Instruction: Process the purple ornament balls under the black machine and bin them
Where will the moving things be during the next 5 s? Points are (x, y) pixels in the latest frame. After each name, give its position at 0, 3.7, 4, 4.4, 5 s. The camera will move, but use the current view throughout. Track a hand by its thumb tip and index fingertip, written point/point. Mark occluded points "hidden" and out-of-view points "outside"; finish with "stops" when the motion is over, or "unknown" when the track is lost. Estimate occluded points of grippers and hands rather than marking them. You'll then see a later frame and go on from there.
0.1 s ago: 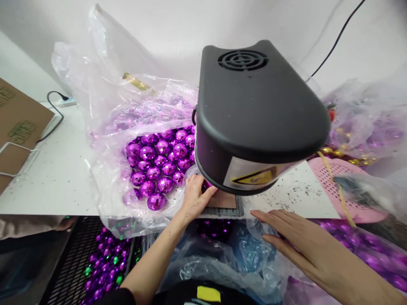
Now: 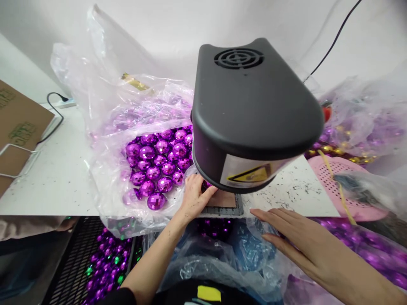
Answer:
purple ornament ball: (165, 185) (165, 185) (160, 187) (195, 194) (206, 186)
machine lever with red grip: (326, 114) hidden hidden hidden (333, 106)
left hand: (216, 185)/(214, 181) (171, 187)/(166, 177) (166, 187)/(168, 173) (190, 187)/(201, 188) (212, 188)/(208, 176)

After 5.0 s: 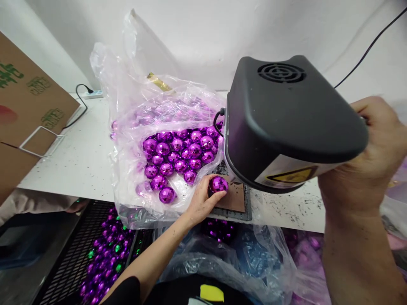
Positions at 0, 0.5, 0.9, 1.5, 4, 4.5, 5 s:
purple ornament ball: (219, 186) (227, 187) (229, 188) (229, 189) hidden hidden hidden
purple ornament ball: (167, 195) (167, 195) (167, 195) (167, 195) (167, 195) (173, 191) (205, 190)
machine lever with red grip: (365, 122) (366, 121) (369, 141) (374, 171) hidden hidden hidden
left hand: (224, 189)/(220, 177) (229, 194)/(228, 178) (233, 193)/(232, 180) (233, 195)/(231, 181) (216, 244)/(216, 216) (175, 192)/(173, 182) (199, 184)/(206, 180)
right hand: (329, 108)/(318, 125) (331, 109)/(319, 126) (328, 112)/(318, 123) (336, 148)/(321, 155) unknown

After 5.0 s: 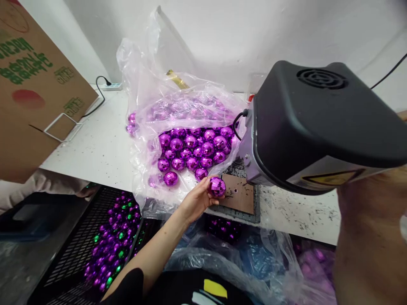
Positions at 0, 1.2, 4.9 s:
purple ornament ball: (217, 187) (240, 190) hidden
purple ornament ball: (201, 175) (201, 175) (225, 186)
left hand: (212, 180)/(217, 178) (242, 195)/(242, 181) (223, 178)/(226, 176)

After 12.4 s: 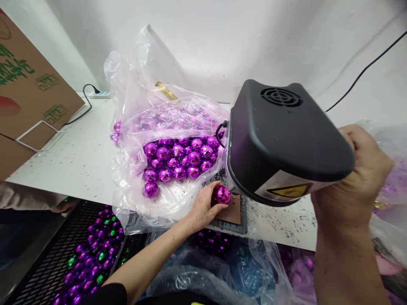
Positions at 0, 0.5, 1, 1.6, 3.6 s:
purple ornament ball: (151, 190) (151, 190) (151, 190) (151, 190) (178, 190)
machine lever with red grip: hidden hidden (334, 227) (295, 229) hidden
left hand: (224, 203)/(222, 186) (231, 207)/(229, 191) (232, 205)/(229, 191) (235, 207)/(229, 194) (178, 188)/(181, 178)
right hand: (322, 136)/(318, 153) (322, 133)/(321, 155) (308, 209)/(305, 208) (287, 221)/(282, 218) (337, 131)/(324, 156)

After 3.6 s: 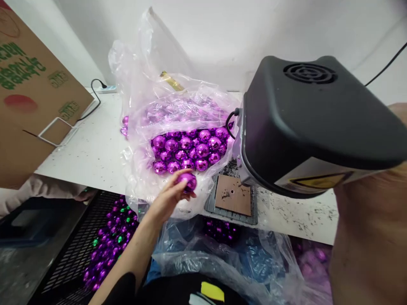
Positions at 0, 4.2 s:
left hand: (187, 179)/(190, 170) (192, 173)/(190, 159)

